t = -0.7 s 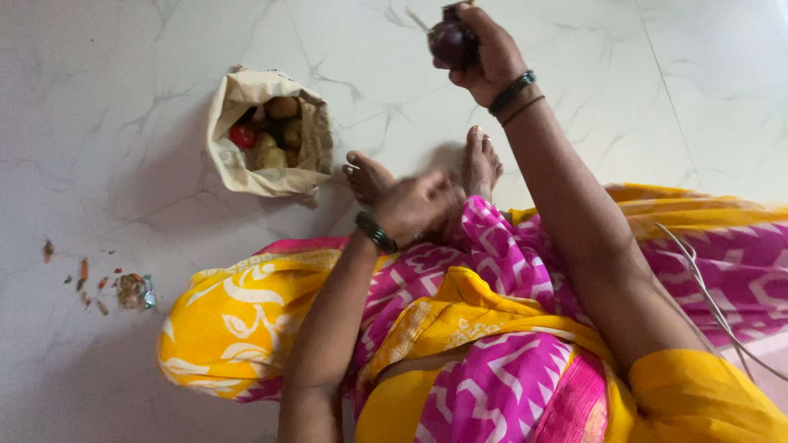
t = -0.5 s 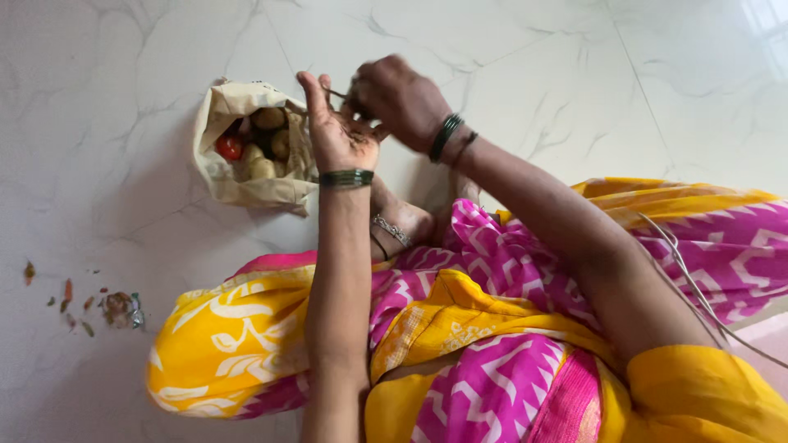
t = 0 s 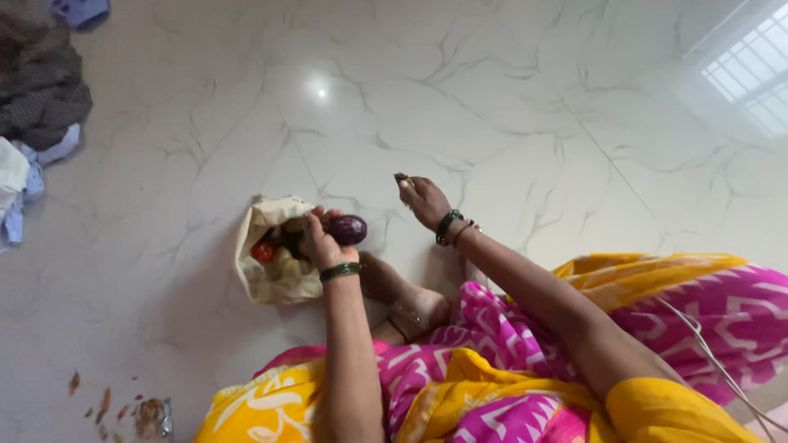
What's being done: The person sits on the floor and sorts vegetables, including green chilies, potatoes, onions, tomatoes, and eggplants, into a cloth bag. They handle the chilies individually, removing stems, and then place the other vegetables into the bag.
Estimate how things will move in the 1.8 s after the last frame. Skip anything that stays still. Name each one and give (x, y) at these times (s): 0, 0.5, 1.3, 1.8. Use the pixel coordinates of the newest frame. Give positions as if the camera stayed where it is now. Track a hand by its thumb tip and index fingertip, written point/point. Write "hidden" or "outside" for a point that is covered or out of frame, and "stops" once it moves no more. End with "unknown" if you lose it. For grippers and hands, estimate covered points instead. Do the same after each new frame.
small purple eggplant: (347, 229) (385, 235) (384, 223) (383, 215)
left hand: (311, 217)/(321, 212) (350, 200)/(361, 198) (338, 209)/(353, 202) (370, 201)/(366, 180)
right hand: (396, 182)/(395, 180) (372, 206)/(367, 229) (349, 224)/(347, 214) (376, 189)/(371, 198)

